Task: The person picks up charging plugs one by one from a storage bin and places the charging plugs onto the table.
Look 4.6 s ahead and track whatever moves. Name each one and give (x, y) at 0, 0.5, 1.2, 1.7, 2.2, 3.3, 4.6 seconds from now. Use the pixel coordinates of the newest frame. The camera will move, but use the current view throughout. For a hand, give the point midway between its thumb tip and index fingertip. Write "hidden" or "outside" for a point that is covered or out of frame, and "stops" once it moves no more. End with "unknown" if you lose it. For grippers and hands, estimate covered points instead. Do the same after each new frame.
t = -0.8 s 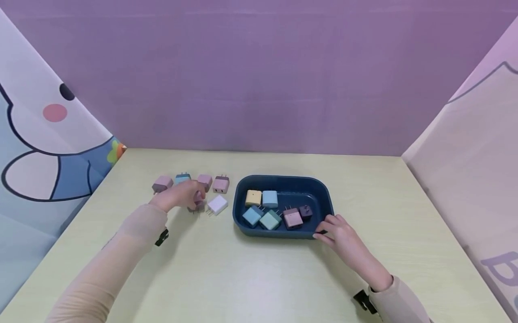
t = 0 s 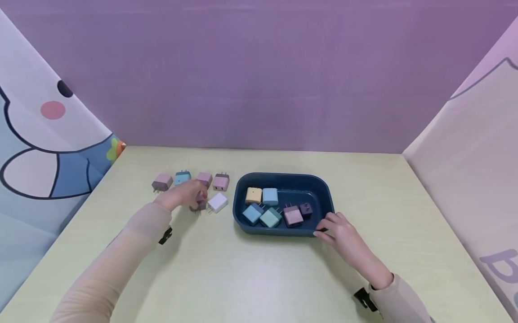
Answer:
left hand: (199, 203) (199, 202) (220, 192) (236, 188) (249, 186) (273, 188) (280, 197)

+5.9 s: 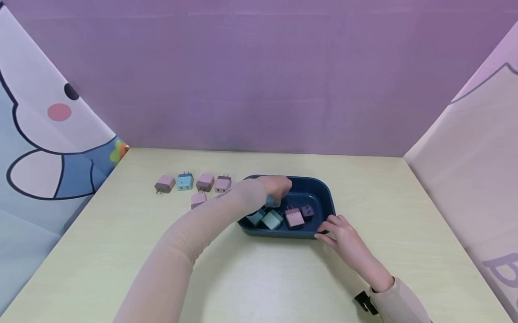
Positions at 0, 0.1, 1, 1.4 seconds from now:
left hand: (280, 203) (280, 203) (276, 198) (272, 193)

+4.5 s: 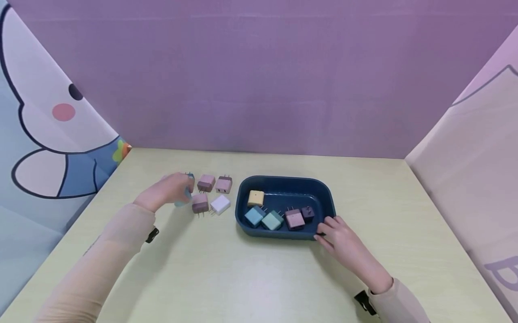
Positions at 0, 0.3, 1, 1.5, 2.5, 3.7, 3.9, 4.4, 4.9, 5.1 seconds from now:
left hand: (186, 196) (184, 198) (184, 204) (184, 204) (193, 198) (238, 189) (246, 190) (256, 193) (259, 196) (259, 198)

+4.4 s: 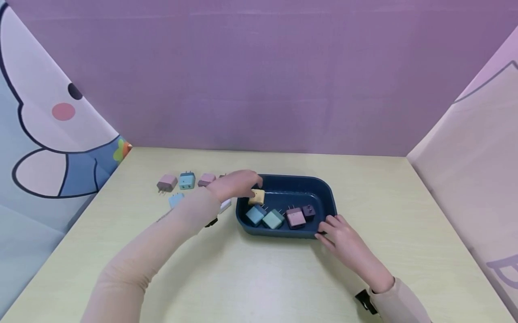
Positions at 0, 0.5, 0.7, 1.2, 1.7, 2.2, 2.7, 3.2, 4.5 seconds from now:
yellow charging plug: (257, 197) (258, 198) (258, 198) (259, 199) (259, 199) (256, 198) (255, 197) (253, 195) (227, 195)
left hand: (257, 192) (260, 195) (260, 197) (260, 200) (260, 201) (257, 200) (257, 199) (254, 197) (224, 196)

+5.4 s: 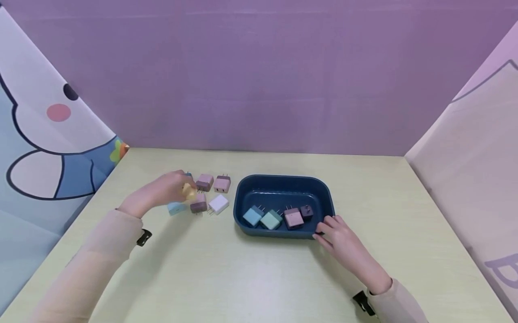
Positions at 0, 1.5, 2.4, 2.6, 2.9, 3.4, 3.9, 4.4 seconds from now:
yellow charging plug: (189, 191) (155, 200) (156, 202) (156, 203) stops
left hand: (188, 195) (156, 201) (156, 205) (156, 205) (159, 204) (168, 195) (192, 193) (222, 196)

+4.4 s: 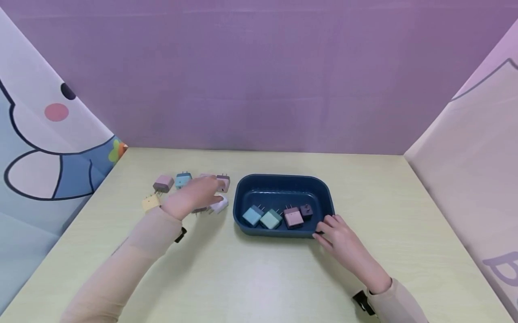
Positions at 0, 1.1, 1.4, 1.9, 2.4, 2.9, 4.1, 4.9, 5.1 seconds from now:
left hand: (222, 195) (270, 195) (278, 195) (294, 198) (308, 207) (308, 215) (310, 217) (301, 210) (296, 209)

